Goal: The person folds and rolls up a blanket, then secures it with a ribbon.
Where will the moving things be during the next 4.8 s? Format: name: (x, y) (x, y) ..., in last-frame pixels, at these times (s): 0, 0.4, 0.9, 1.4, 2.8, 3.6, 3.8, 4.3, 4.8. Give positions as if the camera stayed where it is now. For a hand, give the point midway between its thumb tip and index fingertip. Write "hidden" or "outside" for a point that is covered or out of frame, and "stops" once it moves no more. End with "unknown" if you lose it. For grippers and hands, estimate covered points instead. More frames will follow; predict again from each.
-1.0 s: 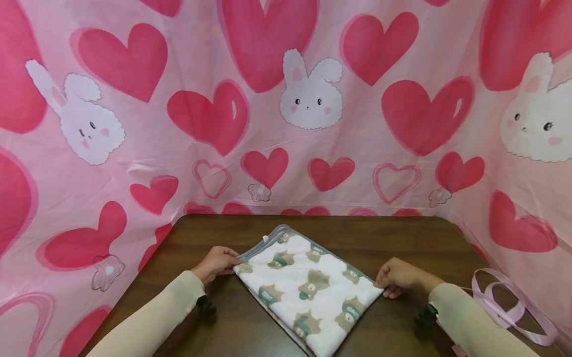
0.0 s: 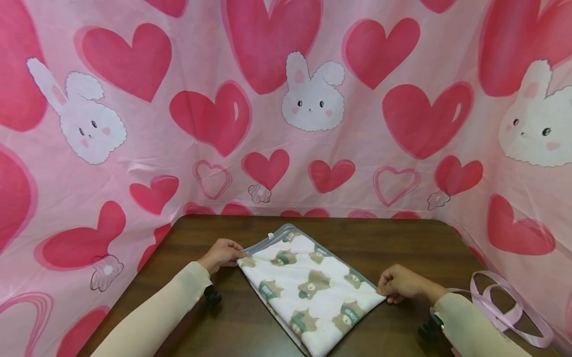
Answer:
left hand: (243, 256) (246, 252) (252, 242) (257, 233) (274, 218) (281, 229) (283, 248) (282, 342) (281, 335)
right hand: (381, 296) (382, 298) (384, 306) (384, 314) (375, 341) (366, 348) (367, 345) (336, 342) (336, 339)

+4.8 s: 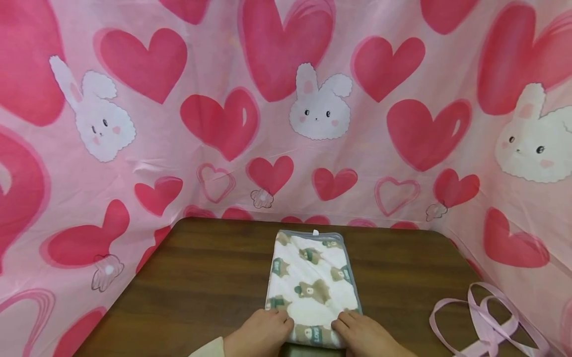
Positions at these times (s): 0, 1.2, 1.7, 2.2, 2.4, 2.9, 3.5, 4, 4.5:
white bear-print blanket: (312, 290) (308, 294) (308, 293) (308, 293) (308, 293) (308, 293) (308, 291) (309, 302) (309, 306)
left hand: (286, 339) (279, 326) (277, 312) (282, 321) (282, 335) (273, 331) (270, 324) (271, 327) (274, 322)
right hand: (340, 343) (344, 327) (342, 311) (341, 319) (336, 327) (342, 329) (344, 324) (345, 330) (344, 325)

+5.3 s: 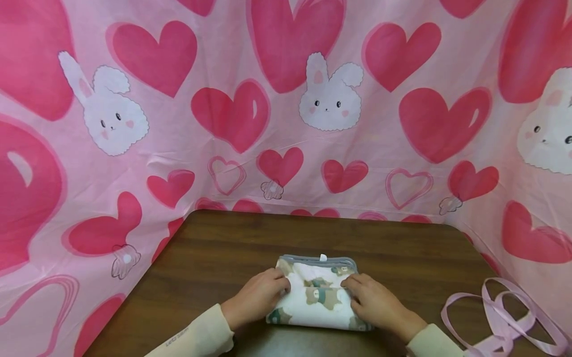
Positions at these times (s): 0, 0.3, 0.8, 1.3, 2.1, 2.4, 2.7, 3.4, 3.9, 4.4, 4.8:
white bear-print blanket: (316, 295) (316, 294) (318, 293) (318, 290) (318, 298) (318, 302) (318, 309) (318, 313) (317, 308) (318, 301) (315, 299)
left hand: (287, 296) (289, 302) (284, 310) (283, 305) (281, 311) (282, 314) (284, 319) (284, 312) (283, 294) (283, 285) (294, 283)
right hand: (347, 296) (349, 299) (348, 316) (350, 311) (353, 317) (354, 318) (354, 323) (352, 322) (348, 300) (348, 288) (340, 288)

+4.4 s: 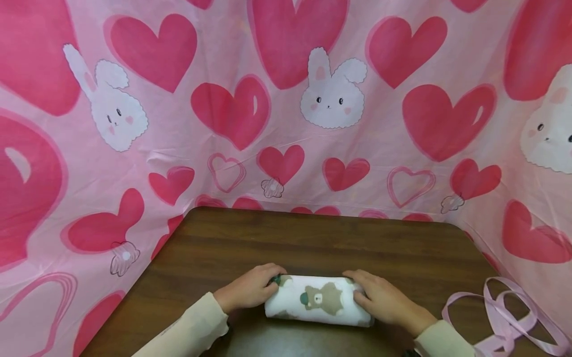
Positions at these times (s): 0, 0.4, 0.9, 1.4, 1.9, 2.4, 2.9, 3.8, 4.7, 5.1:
white bear-print blanket: (318, 299) (316, 297) (317, 300) (317, 301) (317, 284) stops
left hand: (284, 283) (294, 282) (310, 304) (300, 302) (301, 286) (303, 287) (294, 290) (300, 270) (290, 280) (292, 290)
right hand: (348, 287) (341, 286) (329, 307) (335, 304) (335, 288) (338, 280) (340, 285) (348, 271) (358, 276) (355, 271)

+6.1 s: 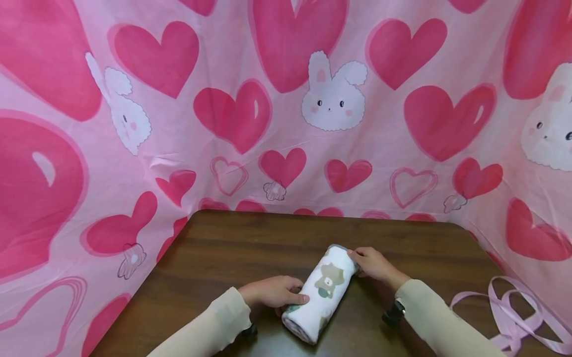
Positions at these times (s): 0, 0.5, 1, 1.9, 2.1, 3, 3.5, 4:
right hand: (349, 260) (345, 256) (343, 255) (332, 248) (331, 246) (343, 252) (367, 263) (377, 264)

